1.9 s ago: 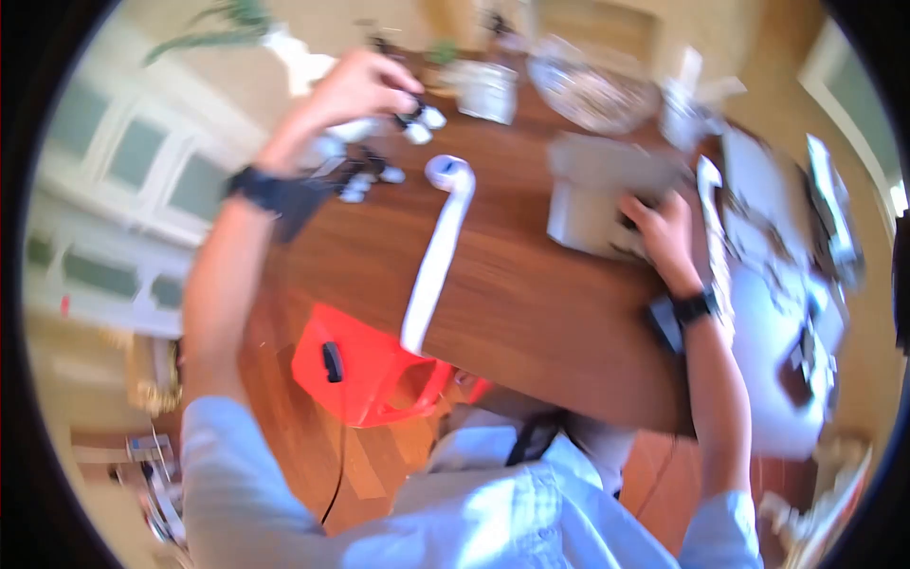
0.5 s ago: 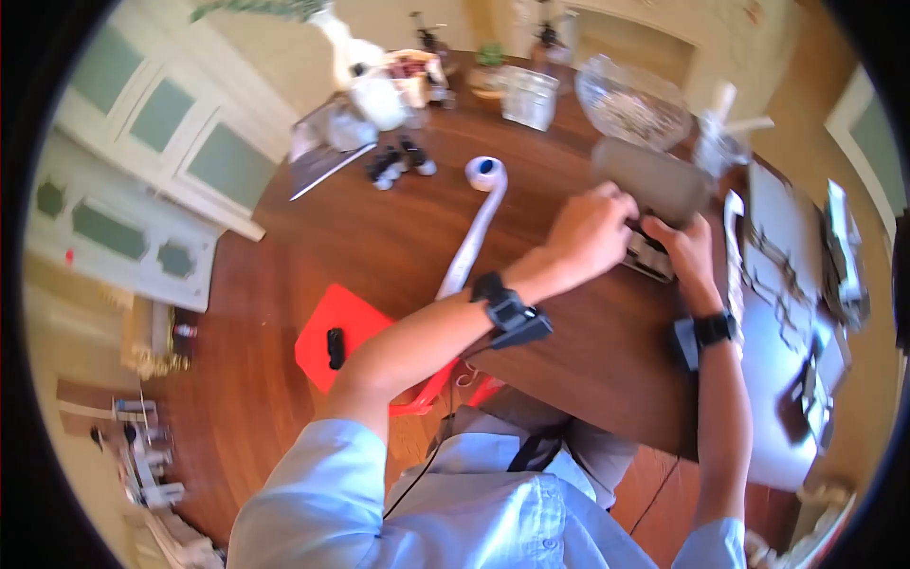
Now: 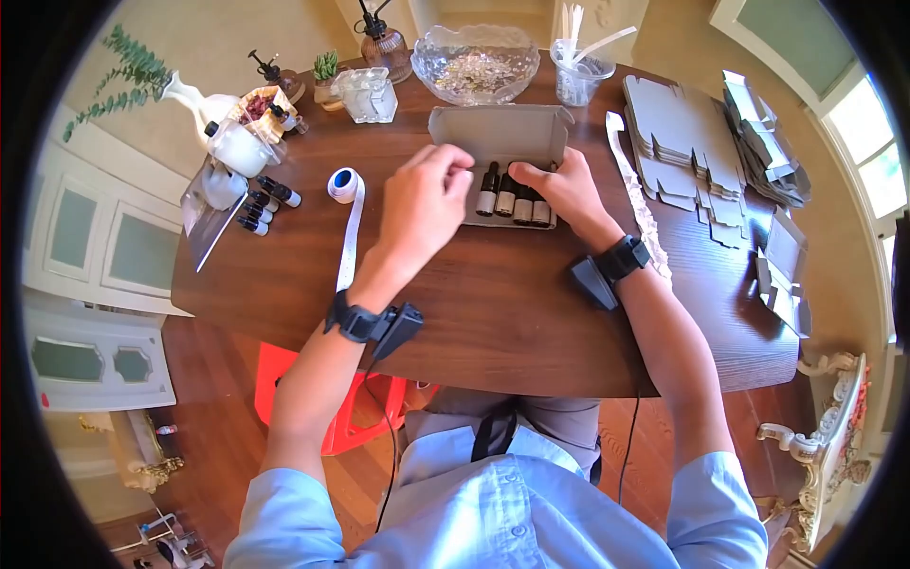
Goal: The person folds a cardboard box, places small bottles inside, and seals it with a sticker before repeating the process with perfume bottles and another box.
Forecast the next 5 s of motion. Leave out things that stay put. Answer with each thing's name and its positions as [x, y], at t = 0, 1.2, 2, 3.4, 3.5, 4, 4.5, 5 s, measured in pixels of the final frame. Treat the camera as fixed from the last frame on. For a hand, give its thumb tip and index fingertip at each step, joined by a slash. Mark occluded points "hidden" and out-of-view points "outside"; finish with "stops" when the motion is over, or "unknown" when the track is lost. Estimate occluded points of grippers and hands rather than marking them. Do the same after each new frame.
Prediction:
grey cardboard box with sticker mark: [500, 166] [508, 166] [504, 170] [496, 173] [493, 174] [492, 200] [491, 223] [493, 212]
pair of small dark dropper bottles: [273, 188] [273, 188] [356, 169] [455, 206] [455, 206] [455, 206] hidden hidden
left hand: [464, 172]/[463, 165] [257, 167]/[254, 159] [330, 134]/[330, 137] [448, 136]/[445, 130] [444, 133]/[442, 135] [442, 169]/[444, 168] [429, 250]/[443, 212] [454, 246]/[450, 206]
right hand: [515, 168]/[518, 157] [529, 145]/[525, 149] [528, 144]/[527, 159] [541, 141]/[557, 146] [543, 141]/[560, 153] [550, 168]/[549, 160] [547, 264]/[541, 225] [523, 247]/[533, 178]

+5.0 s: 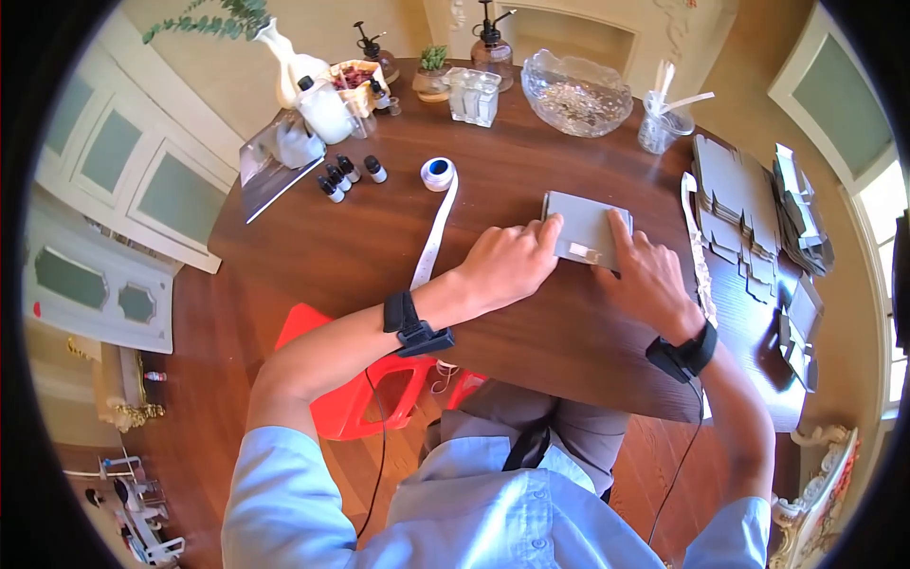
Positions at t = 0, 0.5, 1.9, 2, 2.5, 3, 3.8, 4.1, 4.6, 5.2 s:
grey cardboard box with sticker mark: [584, 230] [589, 248] [589, 229] [587, 229] [589, 231] [620, 230] [621, 233] [622, 234] [600, 232] [616, 224]
left hand: [544, 254]/[549, 217] [542, 266]/[561, 230] [579, 204]/[571, 209] [577, 203]/[572, 205] [584, 238]/[567, 226] [582, 229]/[565, 202] [579, 233]/[572, 195] [576, 232]/[569, 196] [597, 234]/[593, 214] [620, 228]/[622, 212]
right hand: [604, 267]/[622, 209] [593, 298]/[628, 231] [592, 232]/[609, 215] [592, 233]/[610, 218] [594, 237]/[608, 218] [666, 225]/[670, 220] [672, 228]/[679, 242] [670, 261]/[680, 246] [618, 251]/[637, 228] [633, 258]/[652, 234]

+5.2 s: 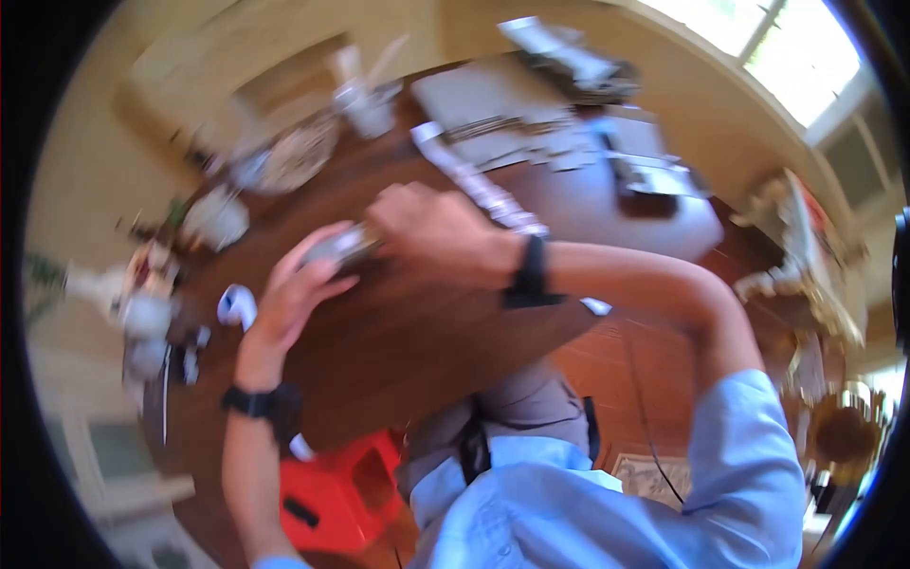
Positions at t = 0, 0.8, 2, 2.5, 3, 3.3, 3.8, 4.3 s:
grey cardboard box with sticker mark: [341, 249] [358, 252] [376, 251] stops
small worn white sticker: hidden hidden [381, 246] [373, 244] [508, 209] [508, 211] [510, 210] [503, 217]
left hand: [328, 261]/[346, 231] [357, 264]/[352, 230] [366, 272]/[356, 237] [363, 270]/[354, 237] [350, 265]/[352, 237] stops
right hand: [387, 257]/[384, 224] [366, 250]/[364, 229] [391, 238]/[381, 234] [387, 239]/[376, 230] [510, 205]/[511, 210] [511, 208]/[519, 214] [509, 205]/[522, 214] [505, 217]/[529, 213]

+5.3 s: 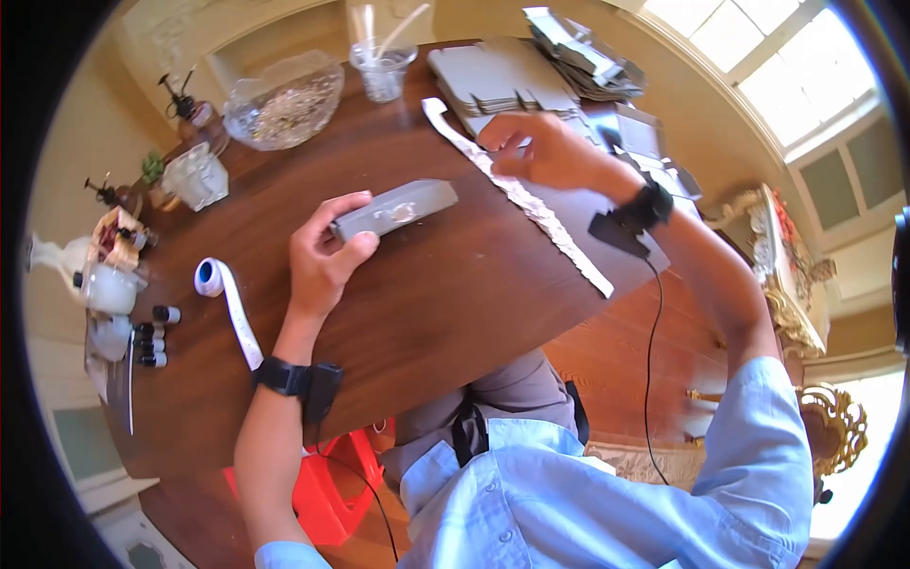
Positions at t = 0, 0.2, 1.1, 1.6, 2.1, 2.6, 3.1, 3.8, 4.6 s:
grey cardboard box with sticker mark: [395, 211] [387, 221] stops
small white sticker: hidden hidden hidden hidden hidden [236, 305] [239, 300] [242, 298] [282, 322]
left hand: [367, 234]/[366, 200] [370, 249]/[368, 207] [301, 266]/[294, 218] [233, 306]/[220, 310] [232, 313]/[230, 305] stops
right hand: [501, 168]/[486, 145] [423, 236]/[389, 184] [403, 264]/[372, 182] [281, 325]/[269, 310] [236, 308]/[232, 297] [236, 300]/[238, 291] [241, 286]/[244, 282] [250, 295]/[249, 284] [285, 321]/[288, 313]

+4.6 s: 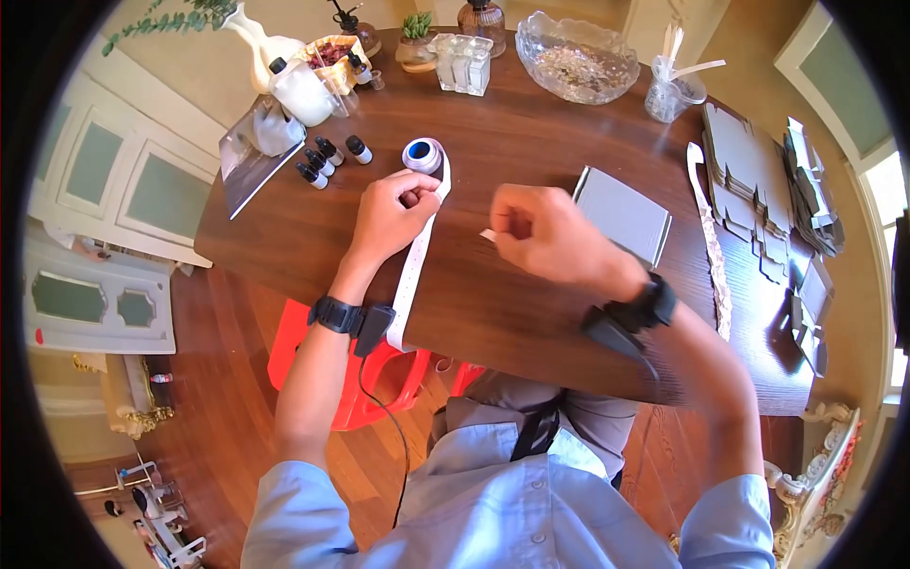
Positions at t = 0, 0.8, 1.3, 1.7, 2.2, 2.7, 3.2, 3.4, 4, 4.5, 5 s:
grey cardboard box with sticker mark: [623, 216] [626, 220] [628, 219] [629, 219] [629, 220] [640, 223] [648, 253] [734, 309] [806, 434] [811, 310] [807, 315]
partly folded grey cardboard box: [810, 313] [810, 313] [810, 313] [810, 313] [810, 313] [810, 313] [810, 313] [810, 313] [819, 334] [700, 244] [591, 259]
small white sticker: [488, 235] [643, 278] [635, 238] [636, 236] [638, 233] [644, 231] hidden hidden hidden hidden hidden
left hand: [433, 196]/[433, 188] [599, 241]/[634, 197] [613, 246]/[625, 197] [617, 248]/[628, 201] [616, 246]/[626, 200] [616, 241]/[625, 197] [641, 287]/[671, 235] [736, 324]/[761, 281] [817, 328]/[821, 326] [668, 216]/[671, 220] [558, 197]/[551, 195]
right hand: [502, 237]/[509, 232] [662, 287]/[659, 281] [661, 243]/[663, 242] [662, 235]/[661, 234] [660, 228]/[663, 228] [694, 239]/[704, 239] [664, 306]/[667, 238] [728, 355]/[754, 289] [803, 437]/[811, 431] [794, 319]/[818, 326] [639, 363]/[633, 324]

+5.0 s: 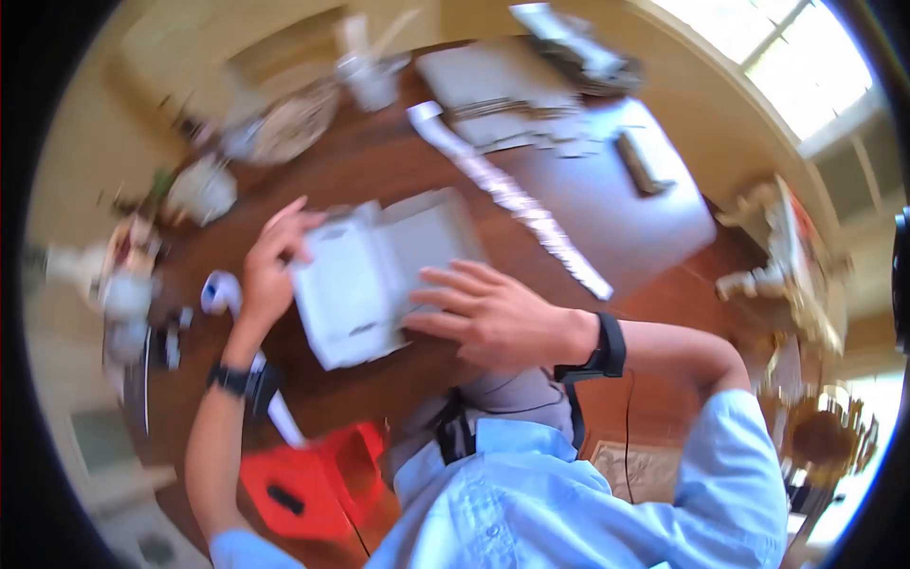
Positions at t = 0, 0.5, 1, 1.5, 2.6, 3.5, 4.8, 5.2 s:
partly folded grey cardboard box: [381, 277] [371, 265] [384, 227] [401, 236] [415, 201] [418, 205] [436, 238] [442, 226]
left hand: [309, 257]/[299, 261] [300, 336]/[297, 275] [342, 307]/[344, 273] [346, 297]/[351, 285] [354, 247]/[347, 251] [369, 267]/[358, 247] [372, 272]/[376, 255] [378, 271]/[381, 253]
right hand: [464, 339]/[422, 317] [409, 320]/[397, 302] [417, 276]/[412, 267] [410, 280]/[407, 276] [403, 231]/[396, 224] [425, 250]/[424, 246] [420, 242]/[439, 220] [469, 307]/[472, 262]

